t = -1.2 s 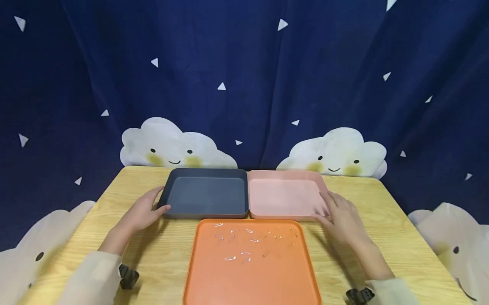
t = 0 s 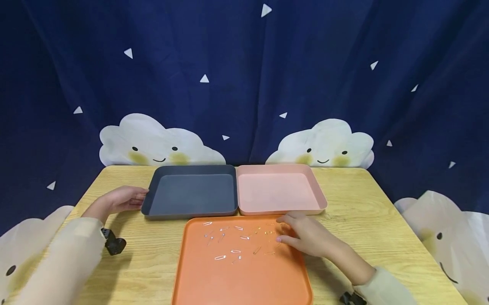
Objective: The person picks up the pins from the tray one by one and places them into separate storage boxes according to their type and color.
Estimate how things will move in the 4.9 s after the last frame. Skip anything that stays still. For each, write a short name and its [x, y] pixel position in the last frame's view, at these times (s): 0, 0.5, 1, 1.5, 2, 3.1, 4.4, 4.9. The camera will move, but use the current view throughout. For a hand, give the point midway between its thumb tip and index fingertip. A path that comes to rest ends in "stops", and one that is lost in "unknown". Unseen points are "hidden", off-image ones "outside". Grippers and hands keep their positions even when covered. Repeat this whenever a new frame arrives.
gold safety pin: [257, 250] [257, 250] [257, 250] [257, 250] [253, 252] [242, 260] [204, 197] [203, 184]
right hand: [279, 230] [270, 240] [264, 241] [262, 253] [256, 254] [247, 257] [206, 195] [206, 185]

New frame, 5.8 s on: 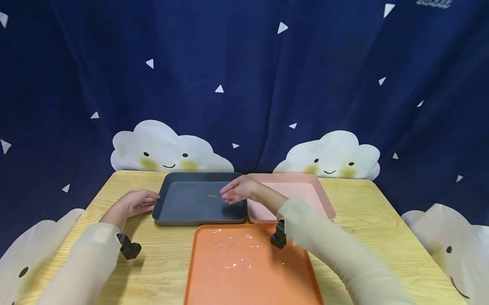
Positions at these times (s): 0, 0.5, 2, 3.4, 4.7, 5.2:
gold safety pin: [280, 263] [280, 263] [277, 264] [253, 222] [220, 205] [219, 207]
right hand: [225, 195] [247, 230] [283, 264] [257, 223] [223, 205] [222, 206]

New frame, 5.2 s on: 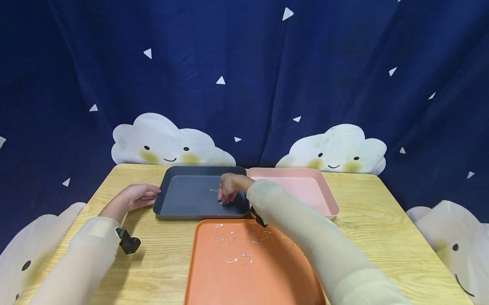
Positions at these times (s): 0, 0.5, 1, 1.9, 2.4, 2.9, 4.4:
gold safety pin: [263, 238] [263, 238] [263, 238] [264, 241] [263, 247] [263, 249] [248, 228]
right hand: [224, 201] [223, 198] [240, 210] [268, 243] [269, 251] [271, 252] [250, 228]

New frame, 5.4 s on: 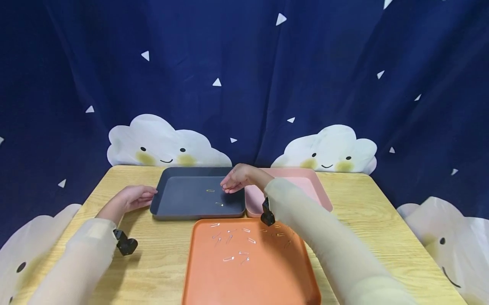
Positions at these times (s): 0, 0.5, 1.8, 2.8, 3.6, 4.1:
gold safety pin: [223, 188] [213, 191] [212, 206] stops
gold safety pin: [264, 231] [264, 231] [264, 231] [261, 233] [254, 239] [246, 236]
right hand: [225, 187] [213, 189] [228, 204] [265, 235] [258, 240] [250, 236]

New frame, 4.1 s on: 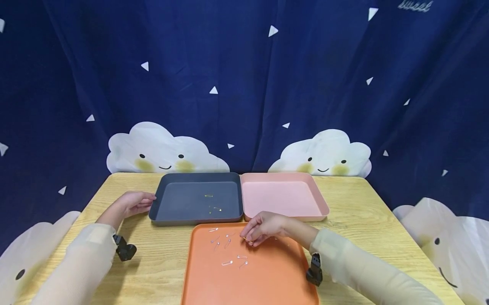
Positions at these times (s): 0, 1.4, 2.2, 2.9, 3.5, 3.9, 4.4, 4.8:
gold safety pin: [244, 239] [217, 195] [219, 191] [222, 199] stops
gold safety pin: [275, 239] [275, 239] [275, 239] [275, 239] [275, 239] [275, 239] [270, 241] [265, 241]
right hand: [248, 238] [220, 195] [221, 191] [225, 190] [267, 230] [275, 241] [273, 240] [271, 241]

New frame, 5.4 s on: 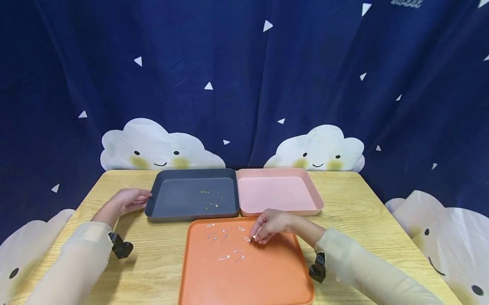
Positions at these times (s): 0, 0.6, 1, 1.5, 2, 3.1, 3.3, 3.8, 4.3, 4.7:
gold safety pin: [253, 238] [242, 219] [233, 207] [226, 191] [216, 189] [213, 196] stops
right hand: [256, 239] [243, 219] [235, 208] [228, 193] [219, 190] [225, 194] [236, 203] [271, 233] [283, 241] [283, 242]

